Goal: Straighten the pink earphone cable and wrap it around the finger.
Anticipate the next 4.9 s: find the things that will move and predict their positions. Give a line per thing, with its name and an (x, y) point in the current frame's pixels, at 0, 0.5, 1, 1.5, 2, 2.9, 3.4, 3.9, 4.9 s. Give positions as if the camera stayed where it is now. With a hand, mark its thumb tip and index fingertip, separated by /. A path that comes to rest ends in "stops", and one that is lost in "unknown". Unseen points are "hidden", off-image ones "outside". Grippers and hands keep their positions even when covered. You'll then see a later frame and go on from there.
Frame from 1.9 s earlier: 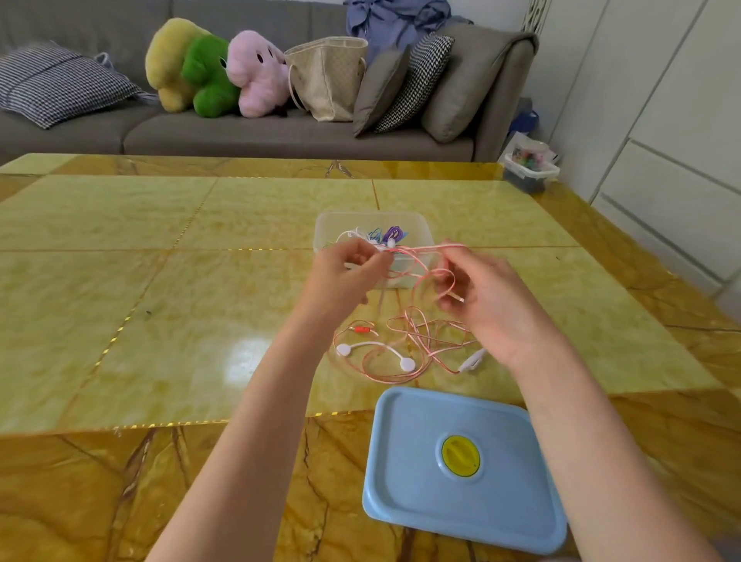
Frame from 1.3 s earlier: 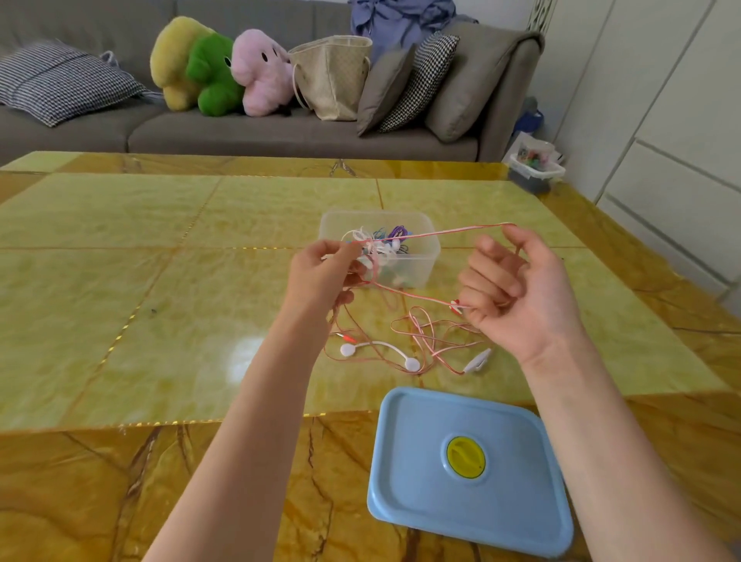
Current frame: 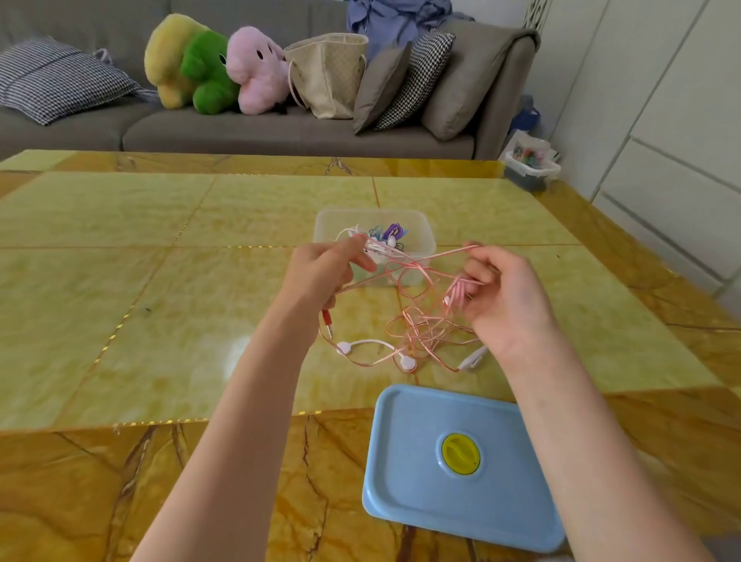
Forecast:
pink wired earphones: (415, 295) (422, 298) (424, 314) (426, 288) (434, 261) (422, 348) (427, 362) (420, 325) (380, 303)
left hand: (364, 234)/(374, 267) (302, 233)/(323, 262) (271, 245)/(300, 236) (386, 163)/(389, 191) (221, 133)/(261, 195) (381, 181)/(397, 209) (222, 71)/(229, 85) (188, 205)/(192, 201) (309, 181)/(320, 150)
right hand: (463, 253)/(474, 254) (490, 222)/(480, 248) (478, 222)/(461, 263) (399, 67)/(400, 147) outside/(476, 40) outside/(457, 4) (434, 250)/(437, 277) (362, 100)/(358, 129) (400, 89)/(396, 129)

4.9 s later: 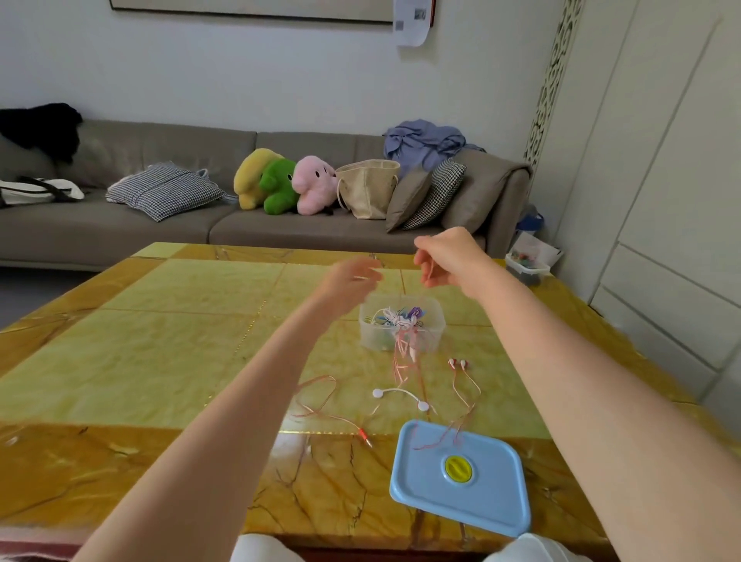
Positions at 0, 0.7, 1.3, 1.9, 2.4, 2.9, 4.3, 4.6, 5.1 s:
pink wired earphones: (405, 353) (408, 327) (400, 338) (407, 338) (409, 337) (409, 339) (419, 353) (413, 352) (409, 358)
left hand: (368, 284)/(374, 266) (411, 300)/(416, 301) (399, 306)/(405, 312) (397, 280)/(396, 291) (407, 301)/(406, 298) (407, 290)/(408, 293) (425, 274)/(421, 264) (404, 273)/(414, 276) (403, 252)/(418, 252)
right hand: (418, 243)/(416, 263) (408, 241)/(399, 241) (418, 300)/(415, 303) (409, 302)/(413, 303) (426, 300)/(426, 297) (407, 289)/(412, 304) (421, 247)/(405, 226) (440, 253)/(419, 240) (439, 252)/(426, 268)

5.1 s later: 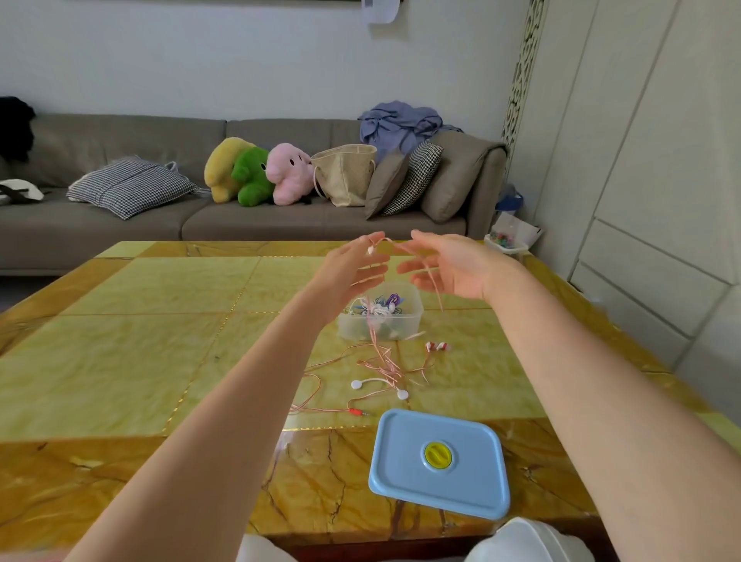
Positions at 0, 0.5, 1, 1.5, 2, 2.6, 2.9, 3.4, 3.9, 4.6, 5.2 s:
pink wired earphones: (382, 348) (372, 348) (373, 347) (372, 357) (365, 352) (381, 335) (370, 331) (384, 341) (383, 338) (386, 332) (386, 358)
left hand: (370, 238)/(386, 237) (392, 233)/(377, 249) (363, 266)/(367, 283) (379, 262)/(394, 275) (371, 285)/(382, 286) (385, 285)/(390, 296) (366, 304)/(371, 321) (381, 337)/(386, 336) (355, 333)/(359, 327) (318, 296)/(333, 289) (363, 318)/(346, 269)
right hand: (407, 236)/(395, 253) (401, 250)/(395, 239) (476, 196)/(458, 197) (438, 328)/(431, 307) (447, 264)/(435, 259) (407, 289)/(399, 288) (424, 324)/(424, 301) (412, 329)/(406, 325) (419, 329)/(409, 325) (443, 338)/(430, 337) (406, 369)/(400, 336)

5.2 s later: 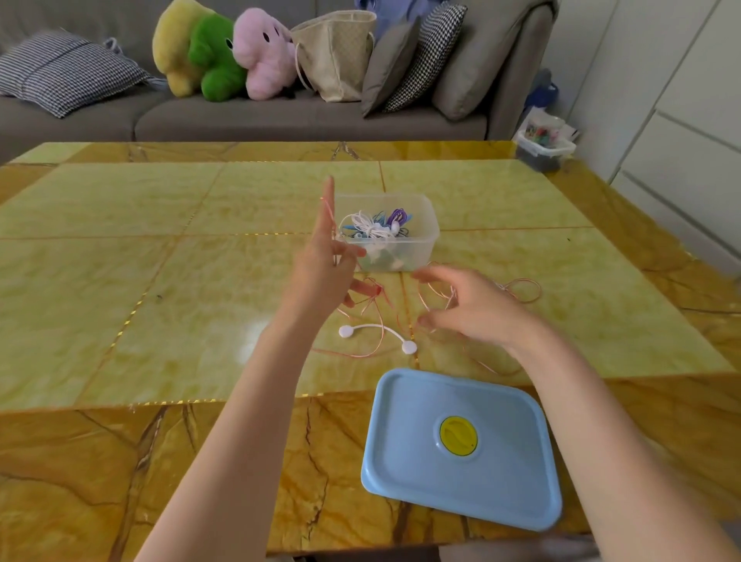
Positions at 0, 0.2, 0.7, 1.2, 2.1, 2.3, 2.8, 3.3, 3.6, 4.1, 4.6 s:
pink wired earphones: (388, 301) (393, 300) (409, 293) (406, 295) (399, 302) (402, 307) (402, 304) (396, 301) (391, 303) (398, 293) (407, 306)
left hand: (353, 243)/(326, 166) (375, 235)/(365, 152) (405, 274)/(363, 199) (400, 262)/(386, 207) (388, 265)/(396, 267) (391, 275)/(393, 274) (394, 263)/(390, 261) (391, 279)/(395, 277) (381, 274)/(382, 281) (398, 260)/(397, 273) (404, 265)/(408, 283)
right hand: (415, 316)/(407, 269) (394, 311)/(384, 272) (430, 279)/(415, 272) (407, 278)/(400, 276) (392, 271)/(390, 272) (393, 278)/(395, 274) (395, 274)/(396, 279) (404, 270)/(387, 260) (393, 269)/(378, 261) (409, 254)/(399, 263) (411, 275)/(409, 282)

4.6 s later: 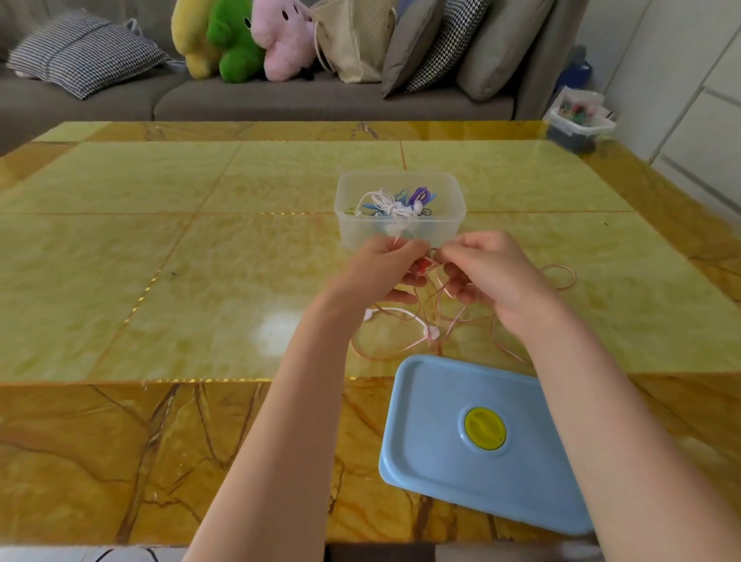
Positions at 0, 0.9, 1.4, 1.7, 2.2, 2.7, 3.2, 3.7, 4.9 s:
pink wired earphones: (431, 287) (423, 292) (413, 291) (414, 285) (441, 279) (418, 296) (424, 296) (426, 280) (414, 273)
left hand: (429, 243)/(433, 262) (406, 273)/(404, 257) (399, 258)/(401, 247) (392, 239)/(398, 229) (357, 248)/(346, 236) (428, 258)/(418, 228) (427, 256)/(429, 248) (403, 236)/(405, 234) (404, 241)/(412, 236)
right hand: (436, 254)/(434, 261) (413, 245)/(415, 241) (409, 251)/(403, 257) (416, 243)/(407, 246) (443, 244)/(439, 245) (420, 248)/(413, 255) (429, 243)/(422, 261) (429, 238)/(437, 250) (429, 216)/(417, 254)

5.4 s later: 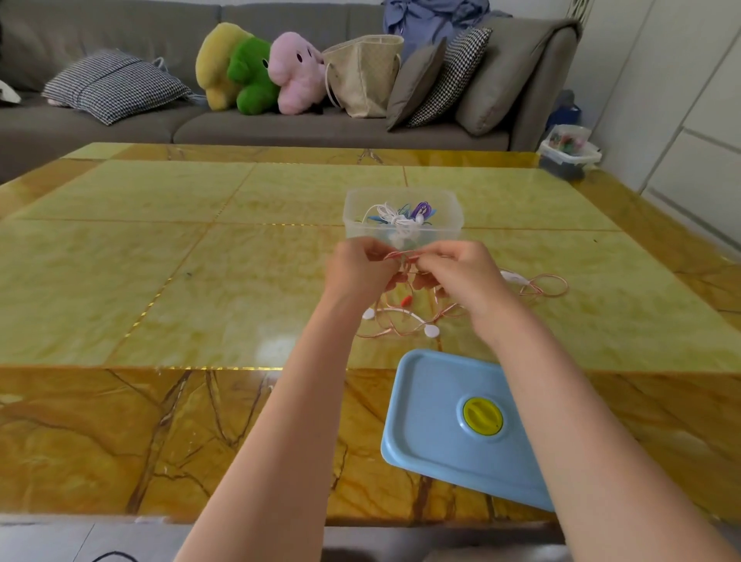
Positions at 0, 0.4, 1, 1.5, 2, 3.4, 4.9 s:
pink wired earphones: (417, 284) (401, 285) (402, 267) (399, 262) (412, 278) (400, 307) (419, 301)
left hand: (394, 262)/(401, 259) (391, 246)/(396, 242) (377, 269)/(383, 271) (283, 242)/(303, 248) (237, 253)/(278, 242) (362, 254)/(374, 241) (375, 242)/(385, 259)
right hand: (412, 258)/(401, 258) (384, 264)/(386, 246) (406, 238)/(417, 219) (445, 206)/(464, 185) (499, 201)/(463, 227) (403, 270)/(400, 258) (443, 252)/(452, 248)

